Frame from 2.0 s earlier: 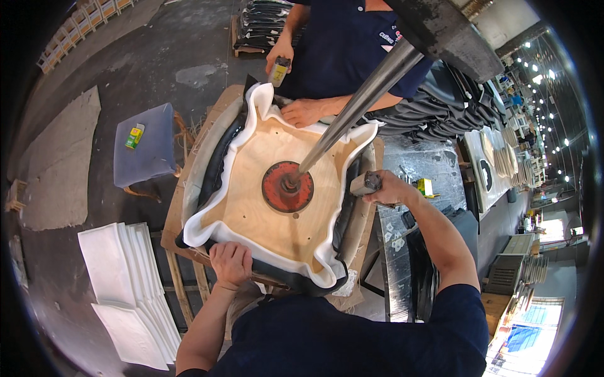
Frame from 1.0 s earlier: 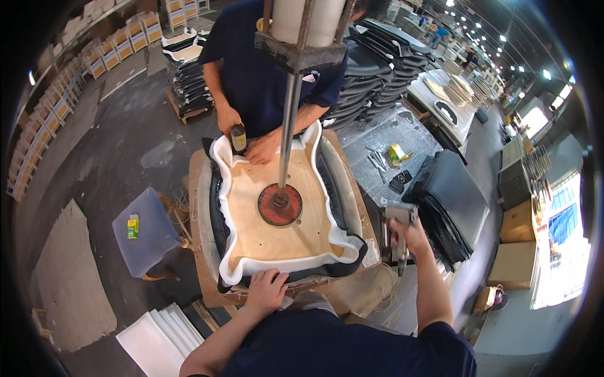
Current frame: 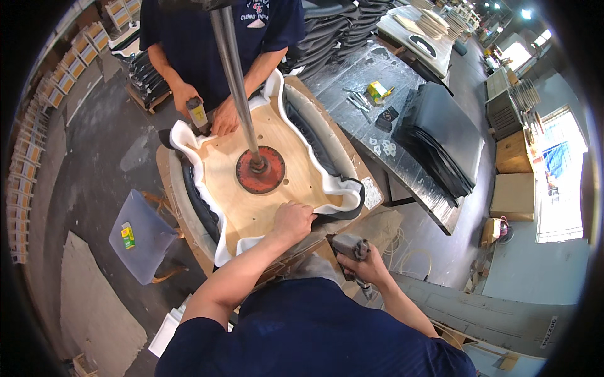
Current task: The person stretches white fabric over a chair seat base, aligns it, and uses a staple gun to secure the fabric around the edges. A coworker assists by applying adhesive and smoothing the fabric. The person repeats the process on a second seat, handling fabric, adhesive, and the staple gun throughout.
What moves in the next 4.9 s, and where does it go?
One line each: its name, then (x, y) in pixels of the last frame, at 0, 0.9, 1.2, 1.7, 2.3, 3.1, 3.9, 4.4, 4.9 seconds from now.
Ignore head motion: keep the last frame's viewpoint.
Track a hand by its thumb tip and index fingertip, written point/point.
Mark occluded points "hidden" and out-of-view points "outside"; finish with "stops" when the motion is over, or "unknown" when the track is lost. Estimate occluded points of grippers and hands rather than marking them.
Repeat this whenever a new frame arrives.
grey pneumatic staple gun: (349, 249) (344, 207) (340, 200) (338, 199) (334, 197) (302, 229) (339, 221) (336, 203) (335, 200)
left hand: (316, 216)/(309, 216) (318, 209)/(313, 210) (318, 205)/(313, 206) (298, 227)/(290, 223) (281, 239)/(275, 239) (281, 228)/(275, 232) (297, 219)/(290, 211) (315, 205)/(311, 199) (316, 205)/(312, 200)
right hand: (339, 255)/(342, 251) (332, 216)/(338, 213) (328, 211)/(334, 209) (326, 211)/(334, 209) (321, 210)/(333, 209) (288, 239)/(295, 240) (324, 227)/(328, 224) (323, 213)/(327, 211) (322, 212)/(332, 212)

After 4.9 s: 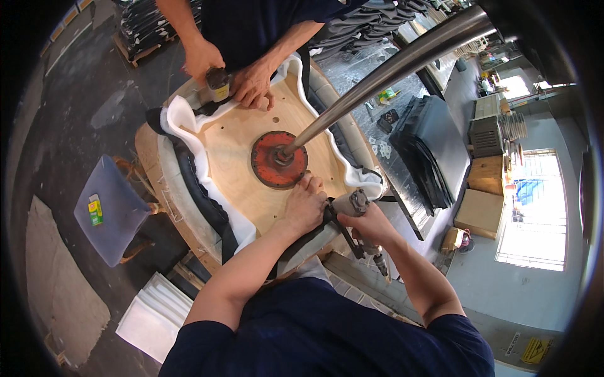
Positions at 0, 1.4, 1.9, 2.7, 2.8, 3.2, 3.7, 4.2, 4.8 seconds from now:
grey pneumatic staple gun: (351, 206) (343, 212) (346, 218) (338, 212) (340, 215) (332, 214) (335, 218) (329, 215) (327, 218)
left hand: (326, 205)/(322, 200) (323, 202)/(324, 197) (313, 215)/(313, 208) (314, 209)/(312, 206) (315, 208)/(313, 206) (312, 207)/(310, 206) (305, 217)/(300, 213) (306, 214)/(303, 212) (305, 209)/(304, 207)
right hand: (338, 217)/(344, 216) (328, 221)/(332, 217) (332, 225)/(334, 222) (323, 224)/(327, 221) (324, 225)/(329, 224) (319, 227)/(327, 227) (321, 230)/(329, 232) (314, 228)/(323, 232) (312, 232)/(321, 232)

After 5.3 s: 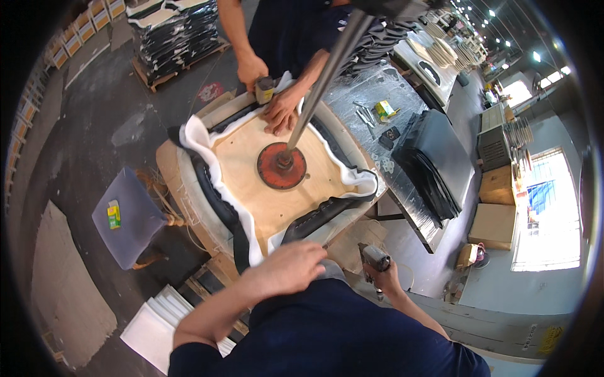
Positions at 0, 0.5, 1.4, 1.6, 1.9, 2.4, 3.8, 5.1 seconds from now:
grey pneumatic staple gun: (375, 258) (415, 184) (416, 123) (430, 125) (401, 177) (356, 201) (346, 207) (434, 171)
left hand: (321, 268)/(321, 253) (330, 238)/(322, 216) (345, 220)/(331, 207) (348, 219)/(336, 206) (340, 232)/(331, 214) (348, 224)/(336, 208) (349, 221)/(337, 205) (330, 228)/(327, 223)
right hand: (362, 266)/(370, 251) (383, 211)/(385, 209) (389, 154)/(386, 154) (398, 159)/(383, 150) (362, 188)/(353, 177) (346, 187)/(348, 186) (345, 191)/(350, 190) (404, 176)/(406, 168)

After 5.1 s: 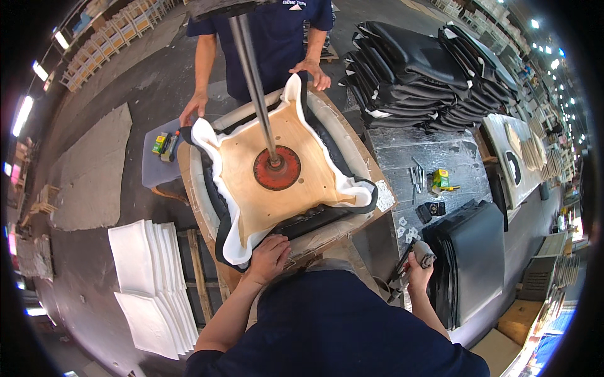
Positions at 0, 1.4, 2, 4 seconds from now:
grey pneumatic staple gun: (420, 255) (410, 213) (406, 199) (410, 206)
left hand: (290, 249)/(289, 243) (337, 257)/(337, 233) (336, 264)/(333, 238) (345, 242)/(346, 221)
right hand: (409, 252)/(418, 246) (397, 219)/(398, 216) (396, 209)/(405, 208) (442, 287)/(444, 284)

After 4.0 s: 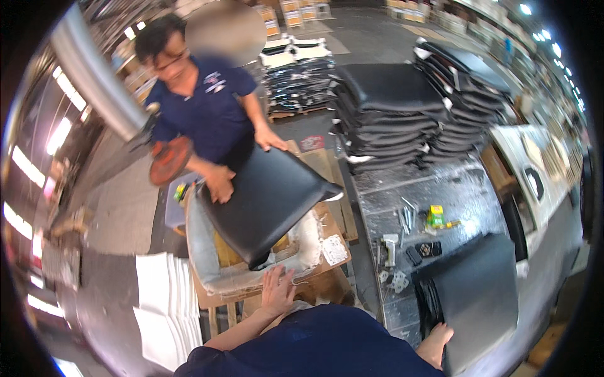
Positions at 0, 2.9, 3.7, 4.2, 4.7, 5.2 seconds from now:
black vinyl sheet: (477, 297) hidden (498, 339) (486, 334) (278, 238) (256, 253)
left hand: (295, 286)/(293, 268) (324, 274)/(325, 265) (297, 290)/(298, 276) (280, 301)/(279, 287) (274, 307)/(256, 287) (231, 279)/(228, 284)

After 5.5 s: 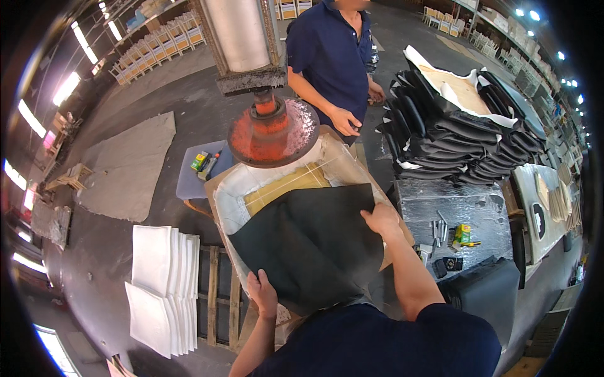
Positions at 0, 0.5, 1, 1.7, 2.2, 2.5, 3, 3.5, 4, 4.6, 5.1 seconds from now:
black vinyl sheet: (310, 245) (301, 247) (290, 238) (306, 229) (297, 213) (284, 219) (299, 214) (299, 214) (299, 214) hidden hidden
left hand: (260, 269)/(260, 271) (247, 265)/(252, 263) (214, 240)/(216, 239) (231, 261)/(228, 271) (222, 257)/(222, 262) (226, 263)/(229, 268) (243, 302)/(240, 297) (199, 328)/(203, 330) (186, 324)/(188, 325) (161, 299)/(162, 298) (161, 308)/(164, 303)
right hand: (363, 213)/(379, 207) (361, 228)/(378, 217) (371, 192)/(374, 179) (383, 196)/(389, 189) (382, 197)/(385, 193) (362, 215)/(362, 206) (276, 281)/(275, 274) (277, 282)/(282, 281) (234, 282)/(237, 282) (211, 309)/(214, 309) (210, 310)/(214, 310)

